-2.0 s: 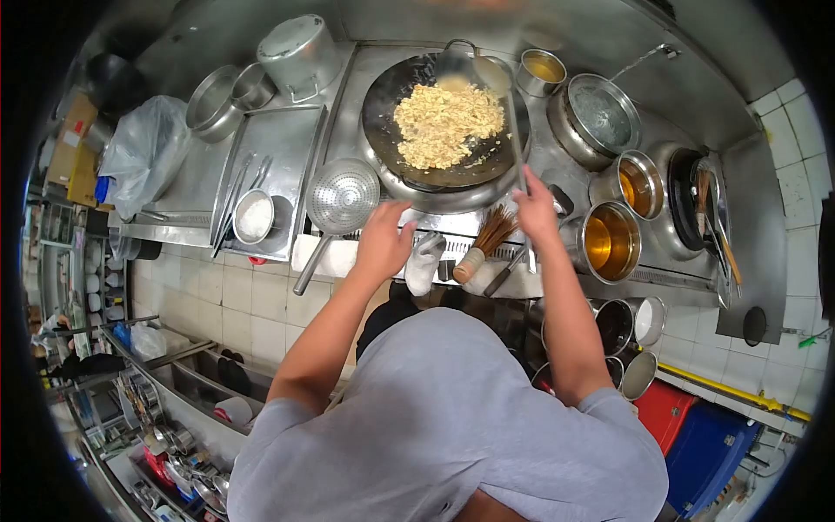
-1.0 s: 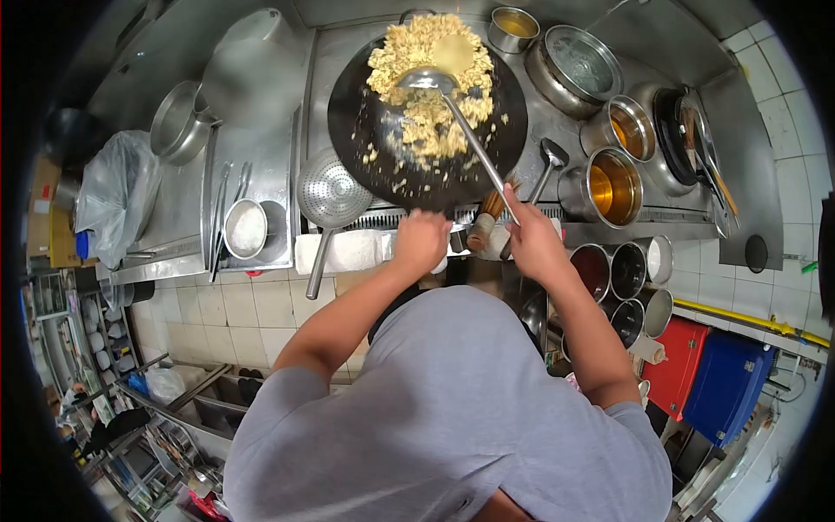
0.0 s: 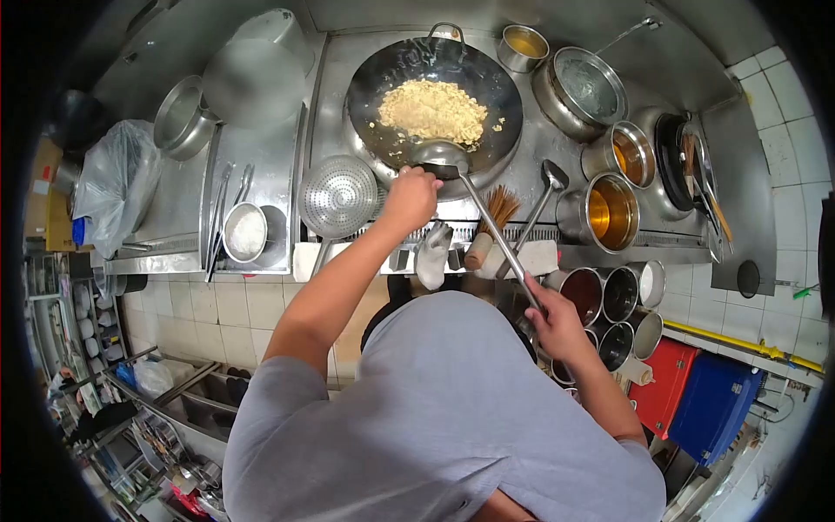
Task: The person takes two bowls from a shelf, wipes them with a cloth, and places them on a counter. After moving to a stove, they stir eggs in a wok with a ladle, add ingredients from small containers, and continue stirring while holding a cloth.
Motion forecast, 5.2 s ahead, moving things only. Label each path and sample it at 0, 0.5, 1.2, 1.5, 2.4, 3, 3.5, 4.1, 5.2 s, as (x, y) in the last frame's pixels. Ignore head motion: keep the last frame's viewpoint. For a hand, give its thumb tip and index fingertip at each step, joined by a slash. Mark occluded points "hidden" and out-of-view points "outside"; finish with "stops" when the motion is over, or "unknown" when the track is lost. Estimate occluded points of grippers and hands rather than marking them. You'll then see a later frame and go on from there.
black wok: (434, 107) (434, 106) (434, 106) (434, 106) (434, 106) (436, 120) (431, 128) (434, 106) (436, 107)
long steel ladle: (488, 222) (484, 164) (474, 182) (481, 180) (493, 173) (504, 231) (483, 176) (501, 168) (477, 153)
left hand: (438, 189)/(432, 183) (371, 267)/(361, 251) (353, 256)/(346, 245) (354, 251)/(346, 240) (389, 240)/(382, 225) (447, 197)/(437, 202) (441, 244)/(433, 245) (436, 181)/(430, 186) (442, 192)/(440, 184)
right hand: (533, 303)/(530, 264) (499, 216)/(501, 187) (499, 211)/(488, 198) (514, 207)/(496, 194) (549, 244)/(542, 212) (555, 333)/(554, 293) (524, 271)/(521, 236) (524, 247)/(528, 218) (501, 213)/(501, 187)

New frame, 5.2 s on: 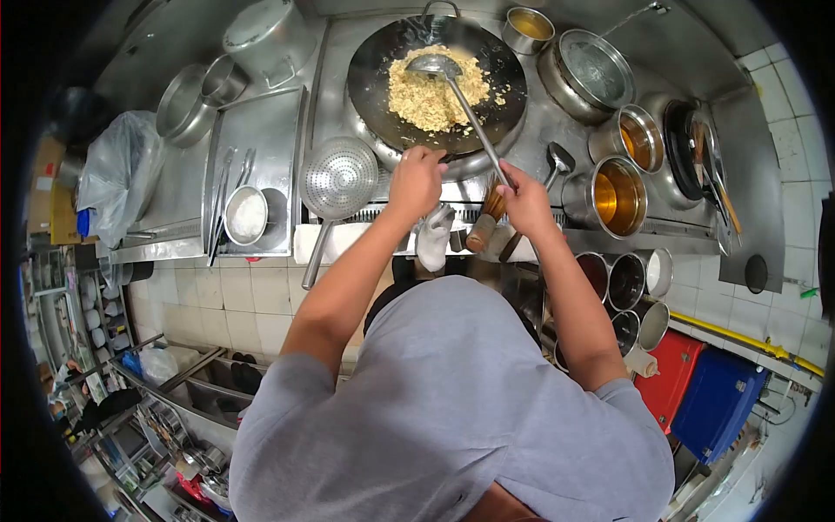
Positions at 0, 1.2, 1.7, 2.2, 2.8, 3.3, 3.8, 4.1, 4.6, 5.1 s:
long steel ladle: (478, 130) (478, 156) (467, 165) (461, 162) (473, 153) (476, 154) (500, 133) (497, 119) (488, 145) (494, 155)
left hand: (441, 171)/(440, 162) (430, 208)/(430, 163) (418, 228)/(417, 192) (389, 236)/(384, 210) (393, 241)/(387, 214) (407, 248)/(401, 220) (405, 255)/(397, 228) (403, 258)/(392, 232) (408, 252)/(401, 226) (434, 204)/(433, 171)
right hand: (502, 192)/(503, 166) (503, 242)/(508, 212) (488, 239)/(491, 212) (492, 246)/(495, 218) (498, 224)/(500, 200) (503, 231)/(503, 206) (518, 198)/(520, 170) (515, 178)/(517, 153) (509, 208)/(512, 180) (469, 265)/(473, 239)

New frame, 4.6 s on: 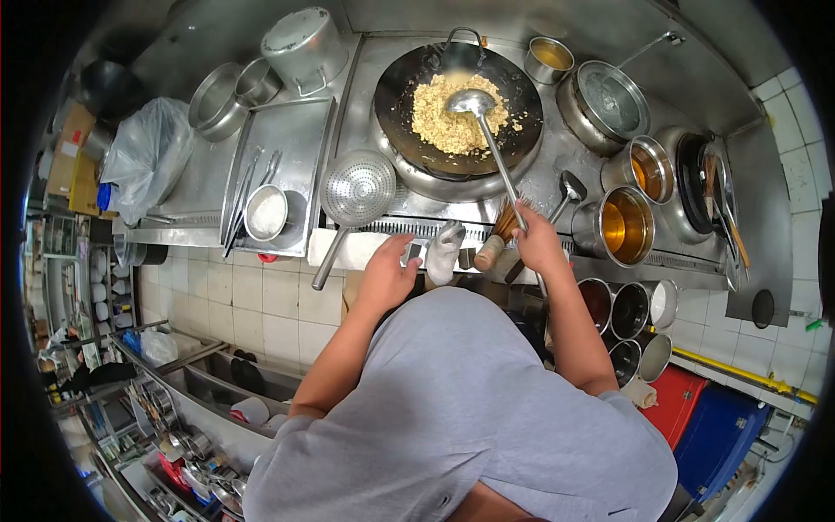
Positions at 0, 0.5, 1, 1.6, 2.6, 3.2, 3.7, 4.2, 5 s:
long steel ladle: (501, 167) (506, 177) (506, 177) (506, 177) (530, 158) (520, 204) (509, 205) stops
folded white cloth: (442, 254) (442, 254) (442, 254) (444, 253) (407, 214) (428, 187) (438, 185) stops
left hand: (416, 261)/(412, 235) (444, 216)/(445, 185) (440, 226)/(456, 178) (446, 252)/(424, 204) (393, 193)/(416, 194) (420, 157)/(435, 168) (443, 167)/(447, 168) stops
right hand: (516, 228)/(521, 201) (473, 277)/(478, 252) (455, 304)/(467, 283) (455, 288)/(465, 263) (546, 243)/(552, 212) (528, 300)/(526, 276) (516, 293)/(506, 272) stops

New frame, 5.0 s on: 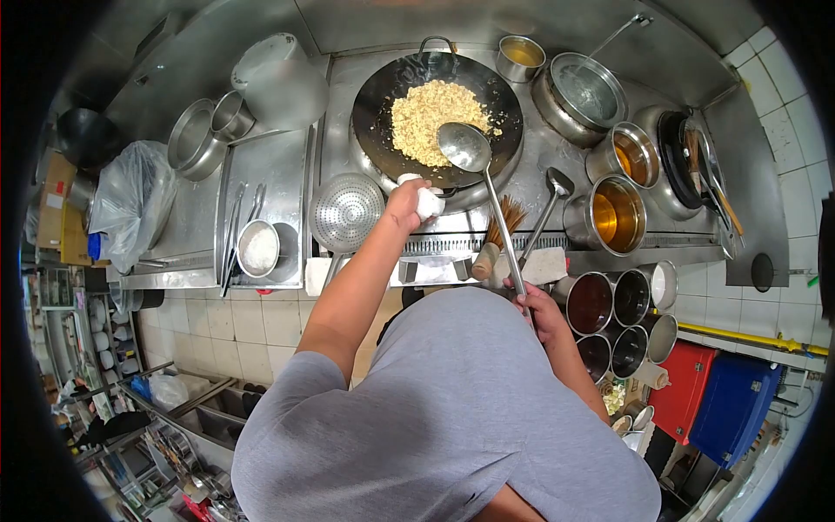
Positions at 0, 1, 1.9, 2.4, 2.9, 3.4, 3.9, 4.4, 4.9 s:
long steel ladle: (497, 211) (498, 208) (488, 191) (502, 220) (485, 183) (480, 165) (471, 143) (484, 180) (494, 204)
folded white cloth: (427, 201) (434, 203) (441, 224) (428, 205) (403, 265) (381, 275) (385, 272) (389, 271) (406, 264)
left hand: (426, 179)/(431, 183) (432, 178)/(439, 186) (438, 208)/(443, 209) (424, 180)/(434, 186) (390, 246)/(415, 245) (365, 258)/(391, 253) (370, 255)/(396, 250) (367, 251)/(395, 248) (387, 244)/(413, 243)
right hand: (518, 297)/(505, 282) (522, 296)/(521, 259) (523, 261)/(514, 220) (549, 307)/(541, 263) (524, 252)/(512, 214) (510, 227)/(506, 187) (493, 214)/(491, 179) (511, 257)/(508, 221) (516, 283)/(515, 246)

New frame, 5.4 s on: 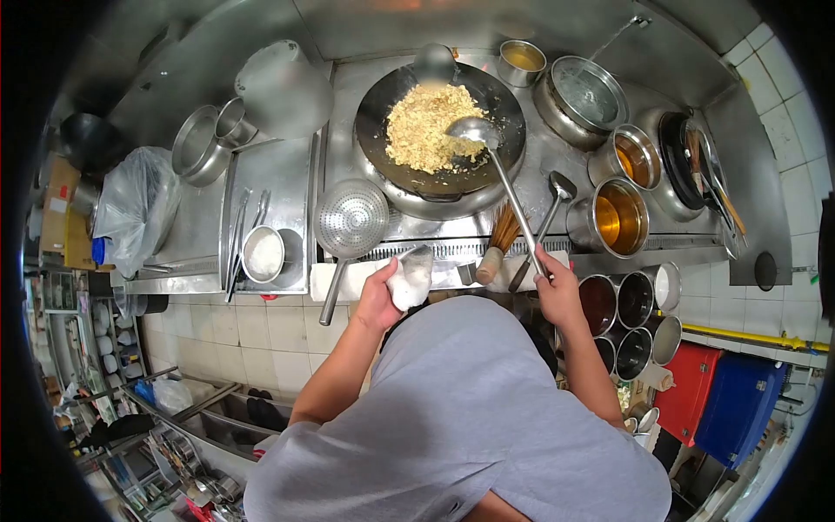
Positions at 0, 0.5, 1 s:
long steel ladle: (510, 194) (517, 203) (570, 104)
right hand: (538, 277)/(538, 248) (532, 280)/(535, 249) (566, 176)/(582, 143)

